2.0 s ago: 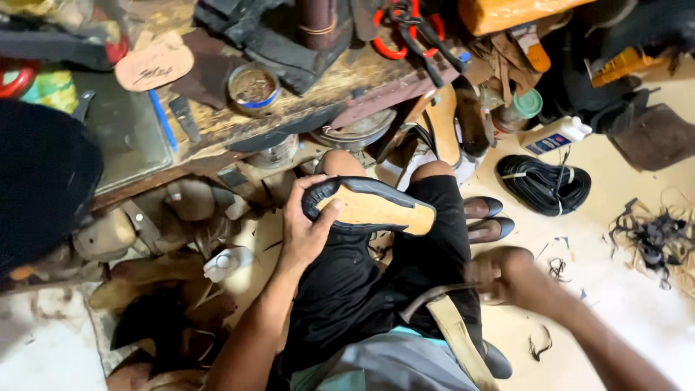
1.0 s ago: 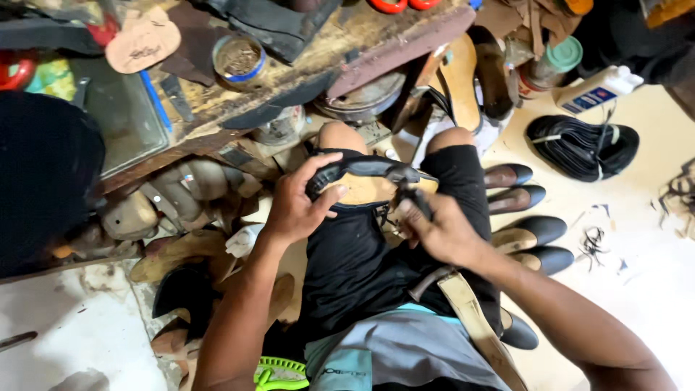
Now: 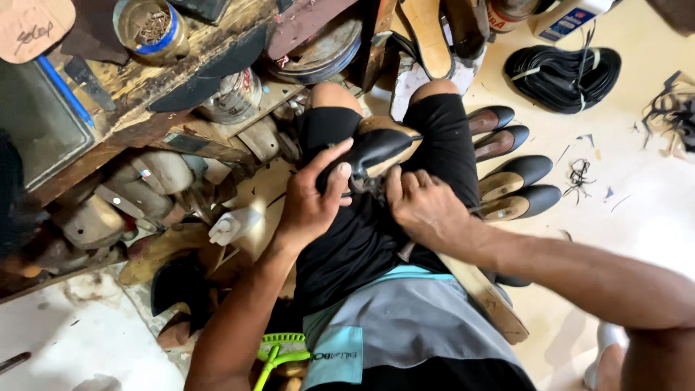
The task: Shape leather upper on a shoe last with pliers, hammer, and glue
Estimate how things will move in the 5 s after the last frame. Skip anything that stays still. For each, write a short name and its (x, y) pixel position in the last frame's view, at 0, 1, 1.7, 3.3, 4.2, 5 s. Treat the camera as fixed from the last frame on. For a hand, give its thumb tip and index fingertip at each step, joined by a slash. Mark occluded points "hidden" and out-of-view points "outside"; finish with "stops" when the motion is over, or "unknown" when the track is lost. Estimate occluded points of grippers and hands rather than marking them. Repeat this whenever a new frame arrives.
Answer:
wooden shoe last with black leather upper: (375, 154) (389, 148) (405, 144) (403, 142) (357, 164) (353, 173)
black-handled lasting pliers: (378, 189) (378, 192) (383, 186) (393, 191) hidden hidden
wooden-handled cobbler's hammer: (469, 277) (469, 277) (469, 277) (469, 277) (469, 277) (435, 187)
left hand: (344, 165)/(352, 140) (349, 161)/(354, 129) (365, 153)/(371, 126) (373, 156)/(373, 132) (335, 192)/(336, 159) (346, 193)/(343, 167)
right hand: (398, 192)/(394, 166) (395, 205)/(386, 186) (403, 199)/(396, 168) (394, 209)/(396, 211) outside (436, 222)/(438, 196)

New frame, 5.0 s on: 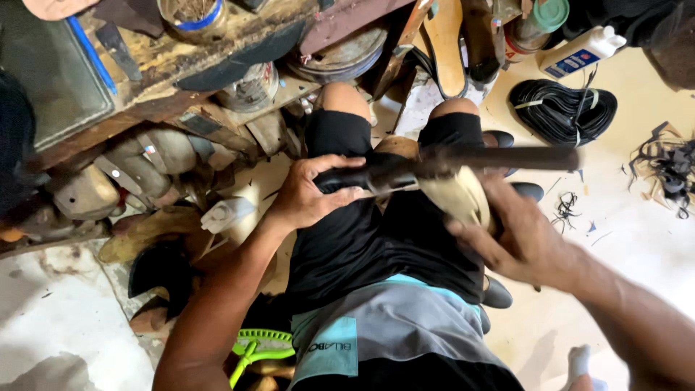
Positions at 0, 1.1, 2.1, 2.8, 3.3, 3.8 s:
wooden shoe last with black leather upper: (369, 174) (380, 172) (386, 169) (392, 161) (376, 164) (374, 162)
wooden-handled cobbler's hammer: (458, 195) (459, 150) (483, 176) (524, 183) (515, 174) (506, 202)
left hand: (360, 193)/(360, 167) (363, 187)/(364, 158) (362, 182)/(362, 153) (338, 127)/(356, 121) (356, 171)/(350, 132) (356, 175)/(341, 138)
right hand: (448, 231)/(453, 206) (455, 192)/(457, 164) (456, 201)/(467, 186) (442, 189)/(448, 174) (441, 193)/(448, 178) (398, 193)/(402, 177)

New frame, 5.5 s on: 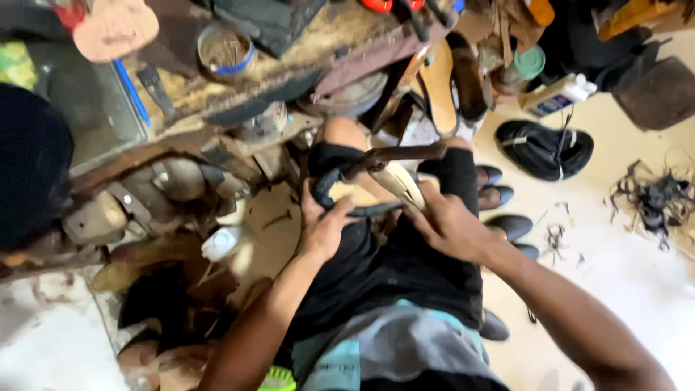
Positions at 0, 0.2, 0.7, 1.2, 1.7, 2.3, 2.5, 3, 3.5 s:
wooden shoe last with black leather upper: (358, 193) (373, 190) (365, 188) (353, 184) (380, 254) (406, 226) (405, 209) (420, 166) (427, 173)
wooden-handled cobbler's hammer: (397, 181) (479, 188) (393, 198) (400, 176) (449, 307) stops
left hand: (356, 193)/(331, 177) (353, 193)/(330, 178) (348, 189)/(325, 173) (337, 192)/(312, 172) (386, 212)/(377, 172) (409, 197)/(412, 152) (431, 181)/(444, 137) (436, 166)/(431, 139) (440, 170)/(437, 150)
right hand: (420, 209)/(420, 195) (422, 220)/(422, 206) (400, 213)/(407, 203) (414, 224)/(410, 204) (467, 282)/(473, 283) (421, 182)/(422, 174) (441, 164)/(451, 164) (445, 155)/(447, 153) (451, 165)/(449, 165)

